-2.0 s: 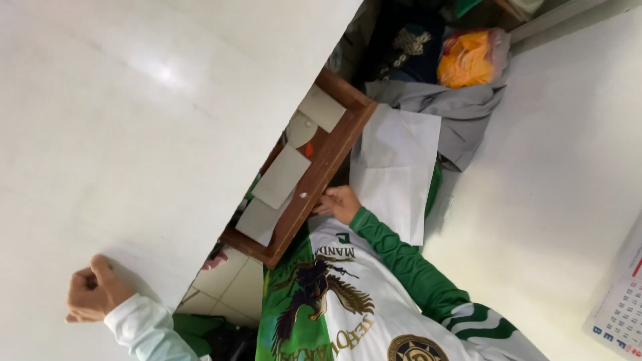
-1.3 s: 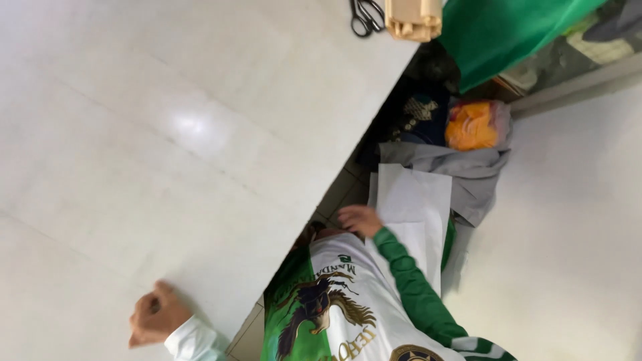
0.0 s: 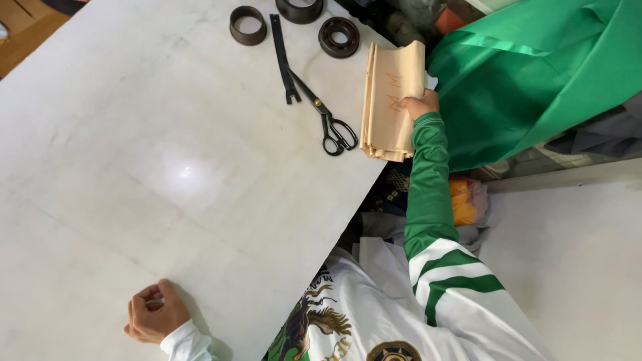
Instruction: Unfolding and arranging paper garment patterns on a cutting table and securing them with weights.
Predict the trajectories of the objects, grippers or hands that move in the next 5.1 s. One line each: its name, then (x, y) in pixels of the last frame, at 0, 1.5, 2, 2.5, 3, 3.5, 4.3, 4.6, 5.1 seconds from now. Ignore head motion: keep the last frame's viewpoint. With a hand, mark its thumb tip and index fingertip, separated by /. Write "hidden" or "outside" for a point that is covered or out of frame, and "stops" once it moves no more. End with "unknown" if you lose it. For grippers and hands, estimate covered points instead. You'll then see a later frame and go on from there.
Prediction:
brown paper pattern with pocket patch: (393, 100) (196, 256) (184, 263) (184, 265) (170, 269) (151, 310) (167, 289) (171, 290) (131, 332)
left hand: (159, 285)/(161, 294) (171, 311)/(155, 300) (161, 313)/(162, 312) (170, 326)/(174, 327) (146, 317)/(161, 304) outside outside outside outside
right hand: (401, 102)/(406, 96) (220, 259)/(226, 227) (205, 271)/(202, 248) (239, 250)/(239, 247) (185, 299)/(185, 292) outside (251, 220)/(258, 210) (270, 198)/(278, 192) (221, 250)/(227, 224)

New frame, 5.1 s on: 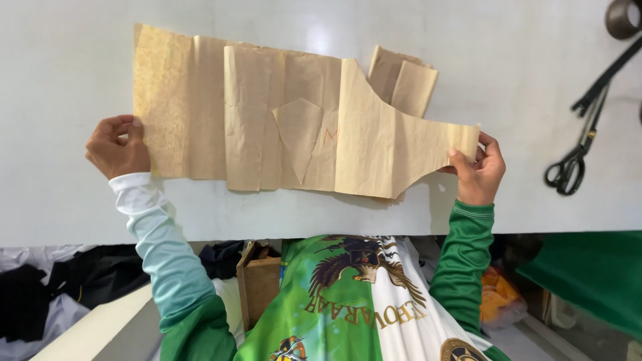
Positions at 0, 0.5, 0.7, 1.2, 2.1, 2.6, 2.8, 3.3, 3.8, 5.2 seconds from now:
brown paper pattern with pocket patch: (299, 120) (246, 120) (239, 120) (248, 121) (214, 129) (255, 110) (233, 73) (208, 120) (238, 112) (221, 125)
large tapered brown paper pattern: hidden hidden hidden (355, 176) (355, 176) (355, 176) (355, 176) (338, 139) (320, 99) (304, 97)
folded bundle of brown paper patterns: (401, 90) (401, 90) (401, 90) (454, 110) (484, 125) stops
left hand: (134, 122)/(134, 121) (67, 118)/(66, 114) (85, 121)/(86, 117) (221, 136)/(196, 128) (24, 125)/(33, 128) (64, 75)/(63, 76) (3, 80)/outside (71, 81)/(71, 85) (131, 106)/(103, 116) (130, 148)/(112, 146)
right hand: (452, 149)/(470, 136) (374, 155)/(388, 128) (362, 151)/(369, 129) (405, 145)/(423, 127) (379, 144)/(389, 144) (415, 123)/(422, 117) (416, 88)/(425, 79) (347, 171)/(348, 169) (365, 164)/(374, 152) (389, 139)/(392, 148)

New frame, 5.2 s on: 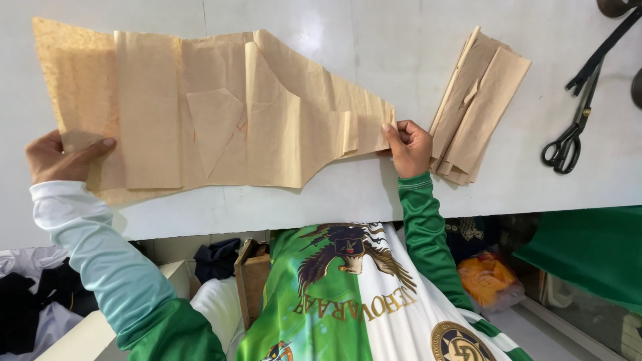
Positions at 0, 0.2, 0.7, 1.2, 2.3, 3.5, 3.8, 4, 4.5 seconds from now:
brown paper pattern with pocket patch: (211, 115) (211, 118) (207, 119) (198, 118) (197, 94) (202, 91) (200, 91) (198, 89) (203, 86)
large tapered brown paper pattern: (296, 85) (298, 86) (304, 84) (312, 83) (304, 73) (304, 71) (303, 70) (303, 68) (306, 64)
left hand: (115, 143)/(95, 141) (118, 146)/(98, 146) (101, 143)/(95, 148) (93, 140)/(86, 149) (78, 102)/(46, 97) (325, 134)/(323, 126) (329, 133)/(328, 122) (333, 130)/(331, 117) (369, 117)/(378, 109)
right hand: (385, 125)/(387, 134) (386, 125)/(387, 119) (380, 120)/(393, 132) (390, 121)/(394, 121) (388, 113)/(388, 113) (370, 122)/(382, 108) (375, 114)/(382, 102) (383, 113)/(385, 102) (385, 116)/(386, 110)

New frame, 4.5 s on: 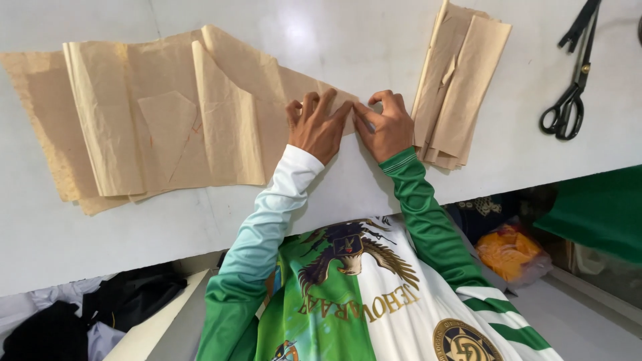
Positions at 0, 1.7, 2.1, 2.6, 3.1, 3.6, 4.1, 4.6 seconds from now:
dark metal ring weight: hidden hidden (386, 88) (375, 96) (376, 94) (369, 88) (361, 101) (361, 101)
left hand: (340, 117)/(348, 107) (332, 111)/(356, 93) (343, 118)/(351, 95) (343, 117)/(349, 90) (342, 116)/(347, 93) (209, 132)/(200, 123) (191, 156)/(177, 146) (252, 141)/(234, 116)

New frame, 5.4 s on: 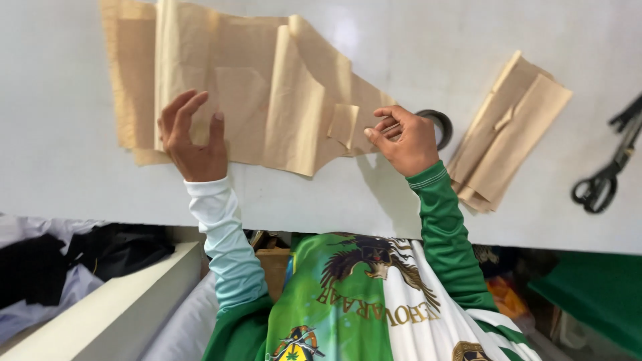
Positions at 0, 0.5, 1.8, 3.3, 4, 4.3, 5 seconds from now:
brown paper pattern with pocket patch: (244, 92) (241, 87) (242, 57) (219, 36) stops
large tapered brown paper pattern: (331, 65) (331, 65) (335, 46) (153, 68) stops
folded bundle of brown paper patterns: (507, 132) (507, 132) (507, 132) (507, 139) (389, 150) (369, 143) (369, 147)
dark metal ring weight: (433, 130) (424, 130) (432, 96) outside hidden hidden hidden
left hand: (222, 110)/(207, 96) (162, 119)/(133, 112) (294, 76)/(270, 45) (411, 174)/(412, 144) (357, 156)/(355, 149) (324, 149)/(324, 143) (293, 147)/(298, 144)
right hand: (371, 131)/(378, 116) (388, 144)/(417, 116) (377, 129)/(396, 96) (494, 152)/(544, 144) (390, 181)/(420, 163) (436, 167)/(439, 165) (456, 160)/(472, 148)

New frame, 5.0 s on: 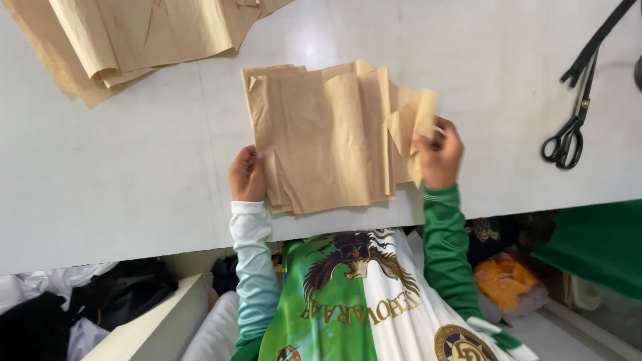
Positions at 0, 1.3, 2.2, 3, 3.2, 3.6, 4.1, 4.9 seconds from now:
folded bundle of brown paper patterns: (326, 137) (285, 131) (285, 131) (287, 132) (290, 132) (294, 133) (297, 134) (286, 138)
small pointed brown paper piece: (413, 128) (378, 178) (345, 173) (272, 162) (264, 168) (278, 149) (451, 106) (451, 106)
left hand: (257, 152)/(261, 148) (359, 181)/(343, 143) (326, 162)/(323, 157) (264, 157)/(257, 148) (251, 165)/(245, 157) (261, 139)/(252, 128) (402, 72)/(391, 50) (202, 178)/(187, 171)
right hand: (413, 135)/(426, 120) (392, 146)/(393, 141) (363, 149)/(359, 149) (334, 151)/(350, 124) (365, 135)/(371, 113) (340, 165)/(358, 142) (387, 155)/(394, 137) (331, 168)/(342, 136)

